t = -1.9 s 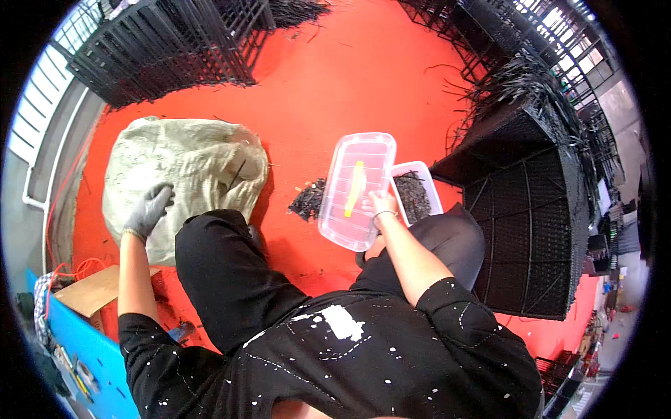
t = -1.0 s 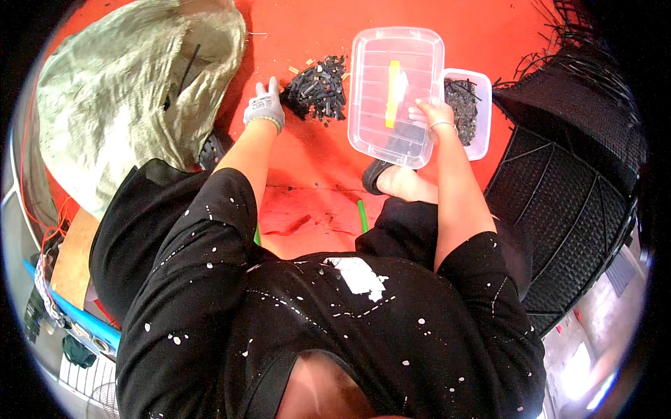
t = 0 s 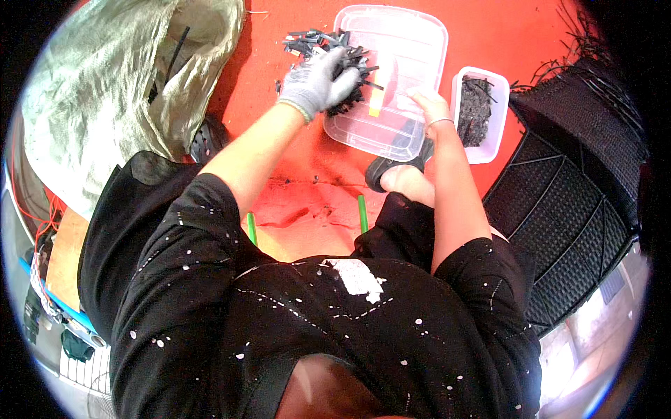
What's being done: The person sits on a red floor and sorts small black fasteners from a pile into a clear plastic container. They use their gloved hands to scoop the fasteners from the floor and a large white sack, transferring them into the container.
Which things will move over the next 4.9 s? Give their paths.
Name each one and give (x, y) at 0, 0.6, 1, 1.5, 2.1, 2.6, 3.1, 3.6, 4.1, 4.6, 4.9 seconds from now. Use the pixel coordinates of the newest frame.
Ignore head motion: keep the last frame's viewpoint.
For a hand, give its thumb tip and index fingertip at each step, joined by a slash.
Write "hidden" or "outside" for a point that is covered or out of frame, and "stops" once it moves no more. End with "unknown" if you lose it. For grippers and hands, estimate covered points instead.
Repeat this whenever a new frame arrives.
clear plastic lid with yellow handle: (386, 82) (393, 86) (392, 84) (392, 86) (371, 81) (336, 61) (344, 46) (323, 64) (241, 53) (120, 71) (184, 42)
large pale woven sack: (126, 89) (126, 89) (126, 89) (126, 89) (126, 89) (126, 89) (126, 89) (123, 87) (113, 102) (111, 145) (115, 150)
bunch of black strip offcuts: (338, 71) (340, 73) (332, 74) (334, 66) (333, 80) (294, 75) (306, 49) (284, 70) (201, 82) hidden hidden
left hand: (347, 70)/(339, 53) (308, 72)/(327, 49) (289, 88)/(272, 72) (364, 79)/(341, 66) (243, 79)/(261, 51) (125, 137)/(125, 117) (191, 113)/(136, 94) (104, 74)/(101, 56) (54, 148)/(68, 117) unknown
right hand: (409, 91)/(408, 88) (418, 96)/(417, 94) (417, 95)/(418, 92) (415, 98)/(414, 95) (401, 92)/(396, 90) (384, 55)/(373, 56) (400, 52)/(387, 48) (380, 61)/(368, 60) (278, 7)/(272, 14) (107, 10)/(108, 12) outside

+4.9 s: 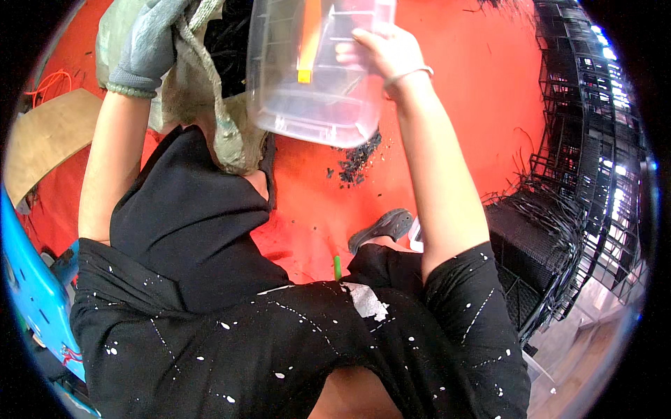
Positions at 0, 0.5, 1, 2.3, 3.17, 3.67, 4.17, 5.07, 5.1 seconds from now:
clear plastic lid with yellow handle: (317, 61) (454, 149) (417, 176) (385, 167) (405, 183) (399, 178) stops
large pale woven sack: (194, 79) (304, 62) stops
small black scrap bits: (358, 160) (358, 160) (358, 160) (348, 158) (354, 165) (351, 168) (403, 179) (384, 171) (383, 169)
left hand: outside outside (358, 122)/(373, 115) (342, 172)/(341, 150) (355, 165)/(365, 139) (343, 180)/(348, 175) (397, 175)/(398, 167) (356, 169)/(369, 161) (354, 174)/(367, 166)
right hand: (353, 33)/(351, 33) (468, 158)/(464, 157) (436, 183)/(433, 183) (403, 175)/(405, 174) (421, 194)/(417, 192) stops

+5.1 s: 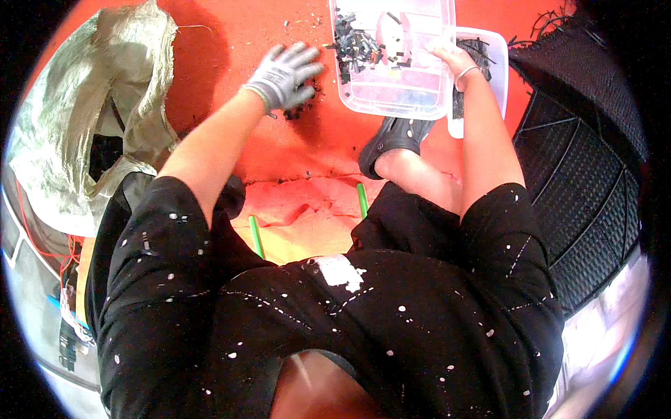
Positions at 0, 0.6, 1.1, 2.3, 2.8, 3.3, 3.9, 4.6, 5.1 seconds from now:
left hand: (308, 90)/(319, 66) (289, 106)/(262, 71) (294, 116)/(299, 82) (301, 72)/(283, 66) (323, 125)/(327, 116) (320, 131)/(327, 127) (288, 84)/(288, 45) (305, 83)/(305, 78) (322, 60)/(308, 49)

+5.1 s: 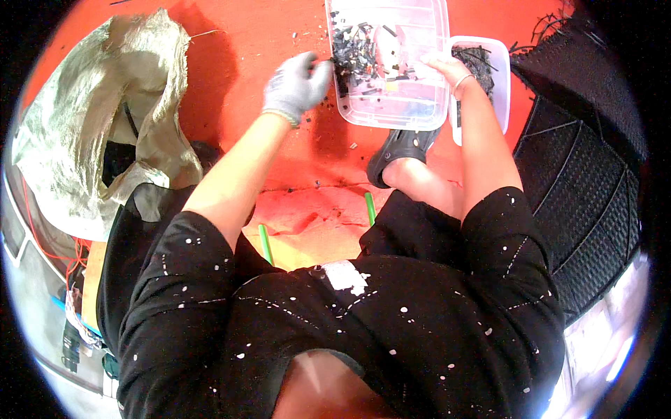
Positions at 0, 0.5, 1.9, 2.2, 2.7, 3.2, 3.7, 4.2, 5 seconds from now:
left hand: (328, 72)/(314, 61) (307, 110)/(284, 82) (309, 102)/(305, 100) (351, 88)/(348, 80) (311, 98)/(301, 79) (320, 100)/(316, 99) (357, 81)/(350, 72) (314, 126)/(302, 102) (326, 107)/(322, 103)

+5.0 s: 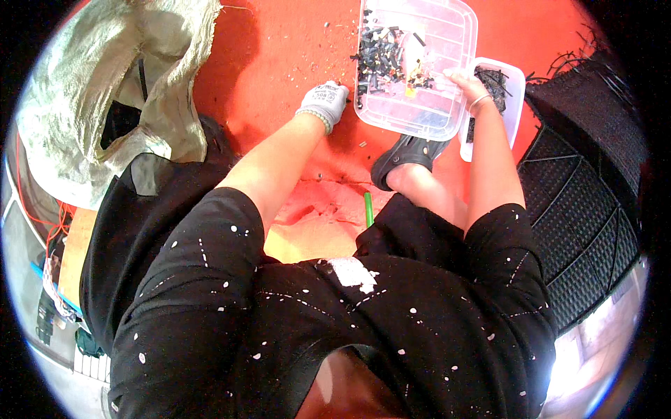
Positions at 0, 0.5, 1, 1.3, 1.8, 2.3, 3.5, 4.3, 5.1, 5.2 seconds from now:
clear plastic lid with yellow handle: (415, 63) (404, 55) (318, 25) (245, 50) (280, 46) (276, 53) (80, 93) (50, 142) hidden hidden
large pale woven sack: (115, 92) (115, 92) (115, 92) (111, 110) (138, 105) (136, 100) (75, 184) (69, 157) (66, 344) (68, 350)
small black scrap bits: (384, 57) (363, 33) (266, 24) (203, 56) (247, 59) (244, 70) (65, 129) hidden hidden hidden
left hand: (343, 101)/(339, 97) (405, 69)/(403, 41) (110, 173)/(103, 152) (91, 134)/(79, 121) (172, 124)/(190, 106) (155, 156)/(152, 137) (69, 262)/(48, 261) (121, 247)/(119, 236) unknown
right hand: (447, 73)/(443, 71) (439, 66)/(431, 64) (369, 37)/(362, 31) (304, 37)/(300, 32) (323, 38)/(322, 36) (308, 30)/(307, 33) unknown

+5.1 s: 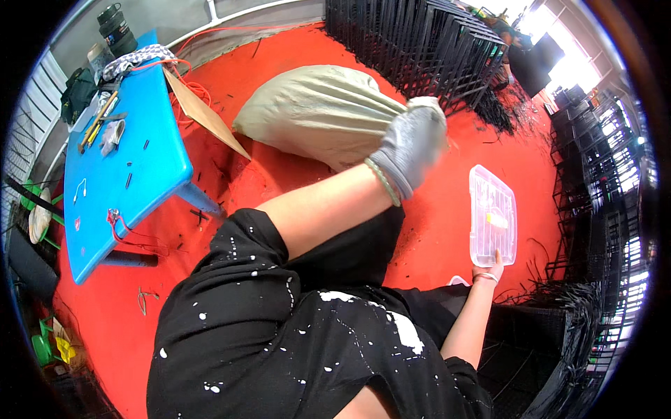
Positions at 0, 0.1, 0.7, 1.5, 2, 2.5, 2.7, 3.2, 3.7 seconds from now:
clear plastic lid with yellow handle: (493, 217) (492, 216) (480, 204) (461, 233) (521, 231) (509, 259) (529, 255) (531, 275) (574, 368)
large pale woven sack: (325, 113) (330, 114) (338, 112) (394, 156) (382, 170) (377, 166) (380, 167) (396, 175) (396, 174)
left hand: (427, 104)/(428, 116) (436, 110)/(438, 127) (450, 225)/(459, 201) (384, 182)/(383, 189) (386, 191)/(391, 189) (394, 187)/(395, 198) stops
right hand: (497, 247)/(493, 238) (498, 247)/(494, 240) (482, 232)/(475, 226) (467, 230)/(462, 231) (499, 246)/(501, 244) (505, 265)/(508, 260) (509, 259)/(510, 254) (516, 280)/(515, 276) (565, 375)/(561, 360)

